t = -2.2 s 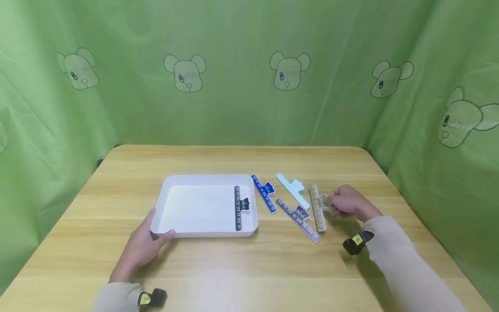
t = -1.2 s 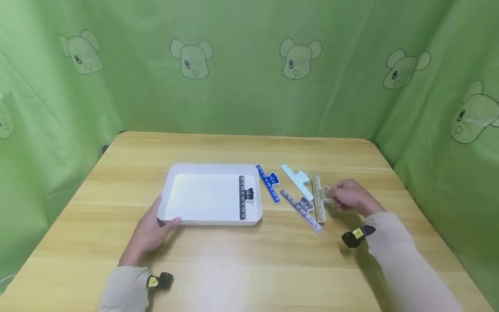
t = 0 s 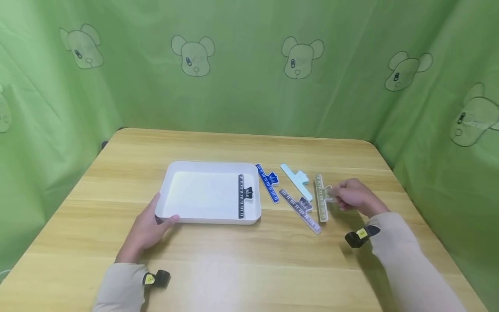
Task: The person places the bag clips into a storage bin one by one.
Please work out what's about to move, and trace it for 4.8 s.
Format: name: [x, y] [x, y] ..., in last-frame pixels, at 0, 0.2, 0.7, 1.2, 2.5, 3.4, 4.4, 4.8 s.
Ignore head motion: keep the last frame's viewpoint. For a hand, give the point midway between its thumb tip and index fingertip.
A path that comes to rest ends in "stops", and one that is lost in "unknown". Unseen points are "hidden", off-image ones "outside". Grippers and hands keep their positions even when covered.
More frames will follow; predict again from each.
translucent yellow bag clip: [322, 198] [321, 197] [319, 192] [315, 190] [307, 187] [301, 185] [295, 184] [292, 184]
right hand: [343, 195] [342, 193] [340, 189] [334, 187] [326, 183] [319, 180] [314, 180] [313, 179]

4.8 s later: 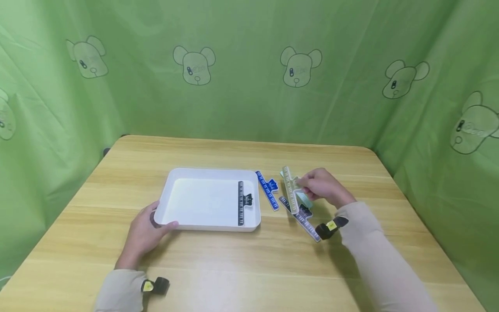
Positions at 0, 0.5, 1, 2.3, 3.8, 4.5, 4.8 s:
translucent yellow bag clip: [291, 190] [287, 189] [283, 190] [274, 190] [266, 191] [262, 192] [260, 193]
right hand: [312, 185] [309, 185] [304, 185] [295, 185] [285, 186] [281, 187] [280, 187]

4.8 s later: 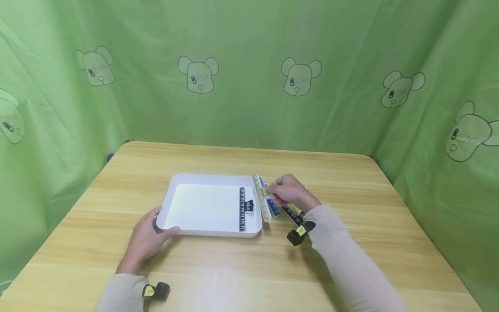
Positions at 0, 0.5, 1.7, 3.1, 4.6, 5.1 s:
translucent yellow bag clip: [262, 198] [259, 198] [253, 199] [247, 201] [240, 202] [238, 202]
right hand: [281, 192] [278, 192] [271, 192] [265, 195] [257, 195] [255, 195]

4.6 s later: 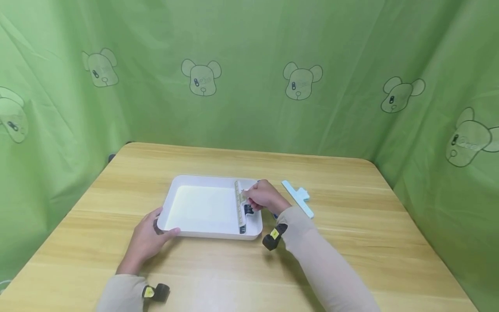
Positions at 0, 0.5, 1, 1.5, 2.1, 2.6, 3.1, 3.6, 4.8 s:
translucent yellow bag clip: [241, 204] [239, 204] [237, 205] [235, 208] [235, 209] [231, 209] stops
right hand: [258, 197] [256, 197] [253, 199] stops

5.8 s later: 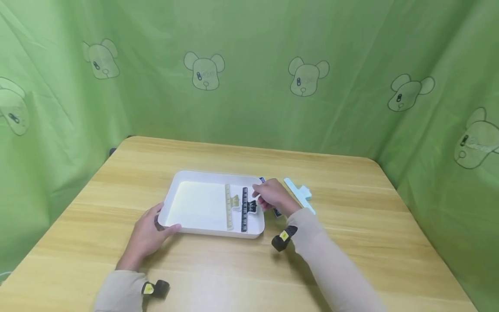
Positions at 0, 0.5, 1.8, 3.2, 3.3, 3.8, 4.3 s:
right hand: [265, 191] [287, 193] [320, 209] [322, 216] [322, 215] [321, 214] [321, 210]

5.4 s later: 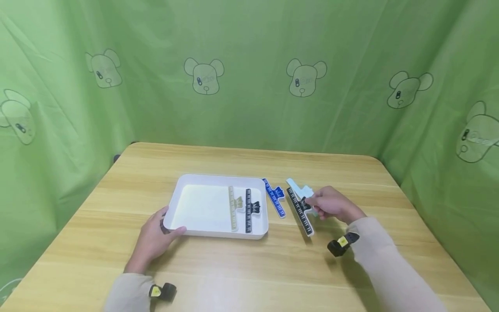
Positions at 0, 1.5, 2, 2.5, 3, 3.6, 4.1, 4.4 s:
black bag clip: [300, 211] [293, 204] [291, 202] [288, 200] [284, 200] [280, 199] [276, 199] [275, 198]
right hand: [320, 204] [315, 199] [311, 196] [308, 196] [305, 195] [301, 194] [297, 194] [296, 193]

